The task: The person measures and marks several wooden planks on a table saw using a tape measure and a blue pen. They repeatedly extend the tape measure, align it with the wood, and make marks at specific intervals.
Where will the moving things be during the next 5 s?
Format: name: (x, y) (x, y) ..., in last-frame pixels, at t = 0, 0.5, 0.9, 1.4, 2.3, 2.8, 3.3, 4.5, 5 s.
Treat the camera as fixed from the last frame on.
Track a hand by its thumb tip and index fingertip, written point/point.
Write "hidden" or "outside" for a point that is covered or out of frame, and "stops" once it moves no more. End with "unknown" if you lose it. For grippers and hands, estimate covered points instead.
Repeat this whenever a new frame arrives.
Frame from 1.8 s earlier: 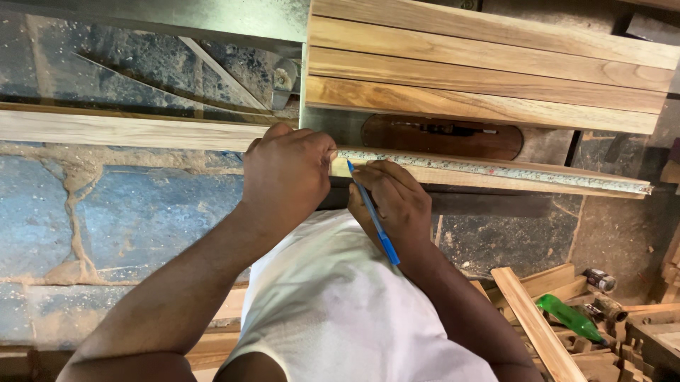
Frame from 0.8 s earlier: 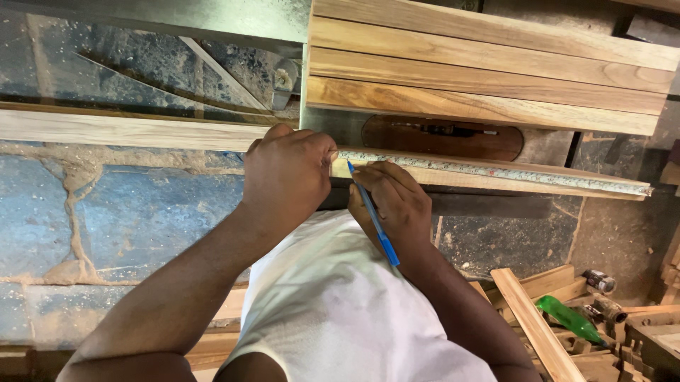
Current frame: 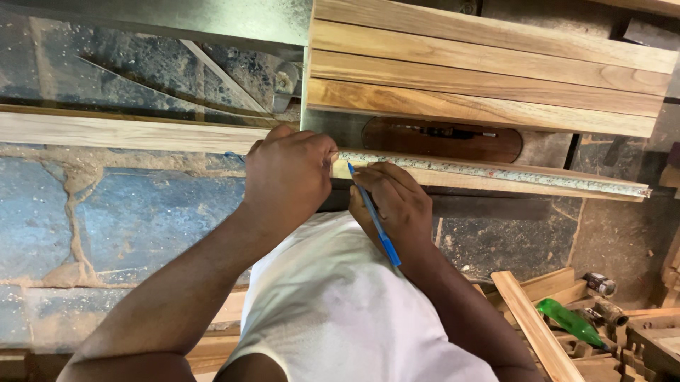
tape measure: (478, 171) (479, 172) (480, 172) (482, 173) (490, 176) (503, 183) (603, 234) outside outside
blue pen: (374, 214) (374, 214) (375, 214) (375, 215) (435, 216) (562, 280) (620, 279) (651, 224) (639, 222)
left hand: (328, 158)/(330, 156) (327, 160)/(330, 156) (328, 159)/(330, 156) (328, 158)/(332, 156) (331, 155)/(335, 154) (338, 159)/(338, 158) (448, 210)/(443, 205) (597, 192)/(597, 185) (555, 180)/(566, 174)
right hand: (353, 188)/(360, 180) (354, 188)/(360, 181) (354, 189)/(361, 180) (355, 189)/(362, 179) (417, 188)/(419, 177) (560, 245)/(569, 242) (618, 246)/(616, 233) (642, 197)/(641, 188) (627, 195)/(637, 181)

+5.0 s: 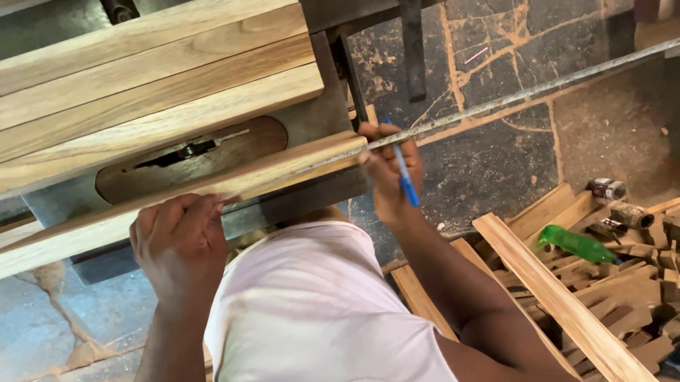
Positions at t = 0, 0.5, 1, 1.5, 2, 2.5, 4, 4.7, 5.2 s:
tape measure: (446, 121) (451, 119) (452, 119) (452, 120) (452, 120) (452, 121) (189, 237) (185, 237) (181, 235)
blue pen: (404, 172) (384, 162) (383, 162) (383, 163) (383, 163) (384, 163) (402, 183) (399, 191) (391, 191)
left hand: (217, 207)/(214, 200) (230, 198)/(230, 190) (235, 197)/(232, 188) (229, 198)/(230, 187) (224, 200)/(230, 185) (227, 201)/(231, 186) outside outside outside
right hand: (368, 153)/(381, 128) (348, 157)/(366, 125) (347, 158)/(361, 125) (350, 158)/(361, 128) (350, 158)/(362, 130) (352, 159)/(365, 132) (383, 168)/(382, 146) (377, 160)/(376, 145) (371, 160)/(370, 143)

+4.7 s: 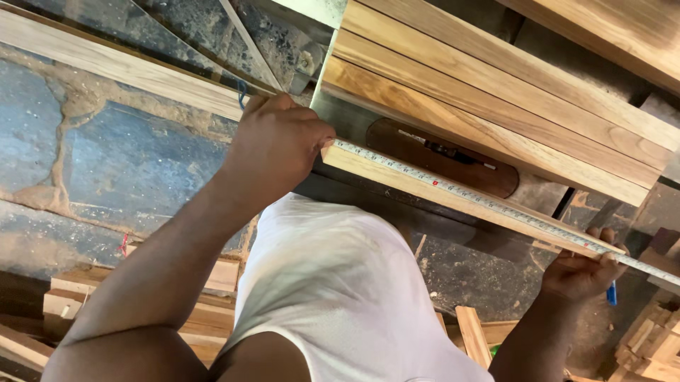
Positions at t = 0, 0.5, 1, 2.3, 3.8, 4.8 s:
tape measure: (489, 205) (488, 202) (490, 202) (491, 205) (456, 187) (484, 194)
blue pen: (612, 286) (608, 283) (611, 284) (614, 293) (533, 276) (541, 257)
left hand: (322, 139)/(326, 142) (313, 144)/(325, 140) (316, 141)/(327, 138) (313, 139)/(322, 137) (260, 89)/(252, 75) (311, 111)/(307, 97)
right hand: (613, 256)/(618, 246) (613, 254)/(618, 242) (615, 251)/(616, 243) (615, 256)/(619, 249) (557, 236)/(537, 239) (550, 228)/(567, 245)

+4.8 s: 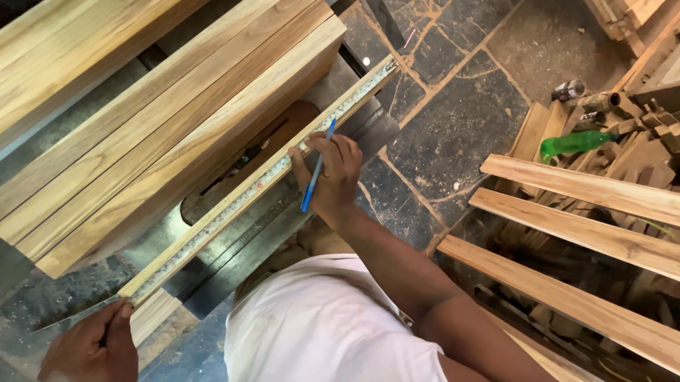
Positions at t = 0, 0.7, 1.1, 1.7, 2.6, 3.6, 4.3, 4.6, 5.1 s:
tape measure: (260, 185) (256, 168) (261, 170) (264, 171) (253, 180) (242, 188) (243, 184) (236, 186) (202, 214)
blue pen: (318, 167) (322, 162) (325, 164) (327, 163) (325, 156) (330, 154) (332, 152) (326, 151) (197, 297)
left hand: (126, 312)/(120, 306) (110, 302)/(104, 303) (109, 308)/(108, 305) (121, 302)/(117, 301) (119, 304)/(118, 305) (129, 296)/(131, 296) (129, 311)/(137, 303) (137, 313)/(141, 310) (139, 320)/(139, 314)
right hand: (293, 150)/(309, 144) (293, 151)/(314, 142) (294, 155)/(314, 144) (297, 155)/(316, 145) (294, 148)/(311, 143) (301, 144)/(318, 137) (305, 138)/(318, 134) (303, 139)/(313, 131) (175, 300)/(153, 299)

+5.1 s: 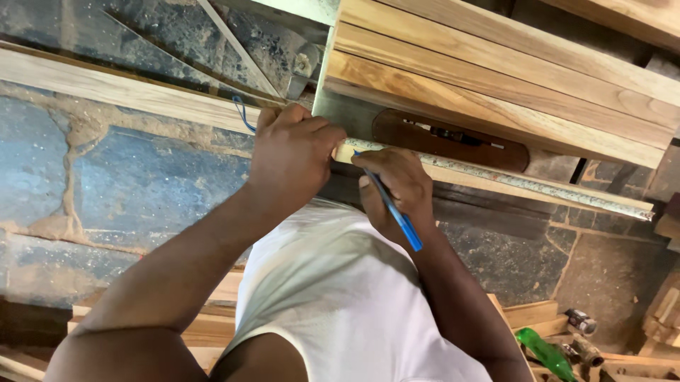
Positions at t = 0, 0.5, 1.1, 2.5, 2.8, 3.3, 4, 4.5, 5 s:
tape measure: (489, 176) (484, 171) (485, 171) (485, 173) (500, 170) (409, 187) (473, 174) (451, 166) (415, 160)
blue pen: (388, 202) (380, 192) (379, 192) (384, 194) (433, 180) (505, 218) (503, 199) (476, 191) (498, 202)
left hand: (325, 149)/(335, 149) (321, 154)/(333, 148) (321, 155)/(335, 145) (322, 151)/(334, 145) (325, 145)/(330, 147) (289, 176)/(285, 180) (335, 146)/(330, 147) stops
right hand: (368, 178)/(365, 160) (358, 172)/(361, 160) (358, 171)/(360, 161) (367, 169)/(369, 156) (416, 153)/(422, 147) (484, 198)/(485, 197) (483, 175)/(489, 170) (458, 169)/(464, 168) (472, 176)/(483, 178)

